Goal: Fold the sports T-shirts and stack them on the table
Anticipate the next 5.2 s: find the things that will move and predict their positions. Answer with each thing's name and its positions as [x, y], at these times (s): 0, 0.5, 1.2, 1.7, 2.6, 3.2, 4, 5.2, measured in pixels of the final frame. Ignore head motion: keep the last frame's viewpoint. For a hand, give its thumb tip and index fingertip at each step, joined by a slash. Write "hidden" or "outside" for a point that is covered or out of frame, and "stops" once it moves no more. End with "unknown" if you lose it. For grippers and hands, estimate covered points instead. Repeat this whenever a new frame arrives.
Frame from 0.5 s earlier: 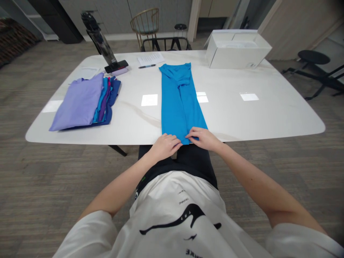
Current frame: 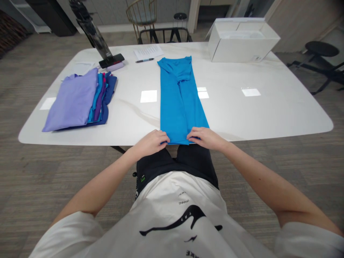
bright blue sports T-shirt: [180, 96] [180, 97] [180, 98] [179, 98] [179, 98] [180, 89] [180, 80] [179, 80]
left hand: [167, 143]/[169, 144] [164, 138]/[168, 140] [162, 141]/[164, 141] [166, 142]/[169, 140] [159, 133]/[169, 134] [169, 111]/[170, 113] [166, 65]/[166, 67] [163, 55]/[161, 49]
right hand: [189, 140]/[187, 141] [189, 135]/[187, 136] [192, 139]/[187, 139] [191, 138]/[185, 139] [209, 130]/[202, 132] [206, 111]/[204, 112] [194, 67]/[195, 70] [192, 57]/[193, 57]

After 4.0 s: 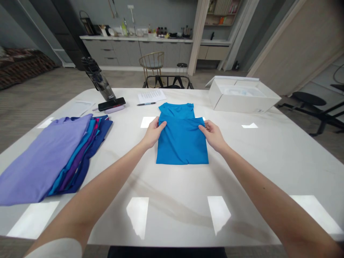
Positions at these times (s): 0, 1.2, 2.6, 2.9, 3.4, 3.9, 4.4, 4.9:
bright blue sports T-shirt: [182, 136] [179, 118] [178, 119] [178, 122] [181, 129] [184, 147] [194, 167] [196, 160]
left hand: [167, 121]/[166, 120] [165, 102]/[163, 96] [178, 129]/[178, 122] [179, 136]/[178, 127] [162, 145]/[168, 138] [159, 155]/[166, 155] [174, 173]/[176, 167] [187, 158]/[187, 146]
right hand: [198, 124]/[199, 125] [194, 105]/[194, 104] [185, 125]/[189, 120] [182, 134]/[183, 127] [199, 144]/[196, 139] [205, 156]/[202, 156] [212, 168]/[212, 162] [199, 145]/[203, 144]

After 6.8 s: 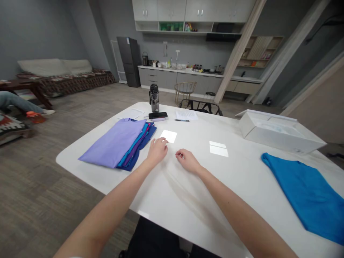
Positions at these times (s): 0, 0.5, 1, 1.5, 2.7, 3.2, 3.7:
lavender printed sports T-shirt: [114, 142] [115, 140] [129, 139] [178, 146] [193, 156] [208, 178] [209, 179]
left hand: [165, 146]/[168, 143] [122, 137]/[124, 138] [160, 143]/[162, 143] [186, 155]/[190, 149] [188, 159]/[184, 152] [207, 155]/[206, 146] [210, 149]/[209, 150]
right hand: [178, 156]/[176, 156] [141, 148]/[140, 149] [160, 147]/[156, 143] [227, 163]/[227, 165] [211, 164]/[209, 156] [204, 176]/[201, 172] [220, 165]/[217, 164]

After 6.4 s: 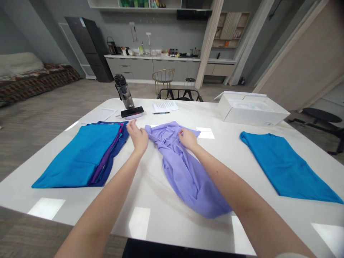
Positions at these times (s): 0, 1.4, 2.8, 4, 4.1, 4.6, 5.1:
lavender printed sports T-shirt: [183, 165] [191, 151] [196, 144] [190, 150] [189, 152] [184, 160] [175, 161]
left hand: [145, 130]/[144, 123] [166, 136]/[164, 130] [194, 139]/[194, 135] [181, 170]/[190, 170] [180, 170]/[191, 168] [165, 190]/[173, 189] [123, 191]/[133, 191]
right hand: [177, 134]/[178, 134] [224, 137]/[224, 134] [200, 137]/[200, 133] [204, 176]/[208, 173] [202, 176]/[205, 176] [189, 196]/[186, 192] [205, 188]/[198, 182]

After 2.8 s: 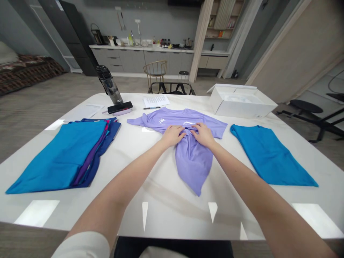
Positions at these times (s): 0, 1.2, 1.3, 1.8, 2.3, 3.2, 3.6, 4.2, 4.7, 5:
lavender printed sports T-shirt: [187, 139] [179, 140] [179, 141] [173, 145] [166, 148] [174, 152] [175, 154] [177, 156] [177, 159] [179, 161]
left hand: [185, 133]/[185, 129] [170, 166]/[180, 165] [170, 166]/[181, 163] [154, 187]/[161, 185] [109, 191]/[121, 189] [162, 202]/[158, 196] [164, 211]/[158, 208] [150, 191]/[148, 186] [159, 166]/[159, 159] [165, 133]/[164, 126]
right hand: [191, 131]/[191, 127] [194, 170]/[198, 167] [192, 171]/[194, 170] [176, 191]/[174, 187] [194, 182]/[188, 176] [221, 206]/[221, 200] [219, 205]/[228, 214] [212, 192]/[215, 193] [199, 163]/[201, 164] [185, 138]/[185, 134]

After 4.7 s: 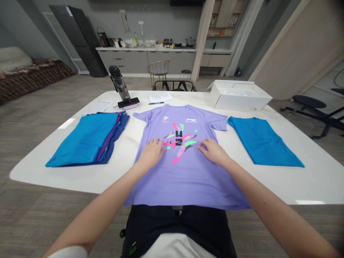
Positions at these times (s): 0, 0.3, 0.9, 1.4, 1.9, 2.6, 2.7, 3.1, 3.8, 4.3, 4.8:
left hand: [164, 149]/[164, 143] [169, 124]/[168, 118] [149, 118]/[139, 114] [166, 116]/[161, 113] [171, 111]/[167, 107] [162, 109]/[155, 107] [160, 109]/[152, 109] [158, 111]/[150, 110] [171, 109]/[168, 106] [170, 108]/[168, 105] [173, 116]/[171, 112]
right hand: [198, 147]/[200, 148] [186, 127]/[187, 124] [180, 122]/[182, 117] [181, 118]/[184, 113] [187, 110]/[191, 107] [187, 109]/[191, 105] [187, 109]/[191, 105] [187, 109]/[191, 105] [191, 105]/[194, 105] [201, 104]/[203, 104] [197, 114]/[201, 110]

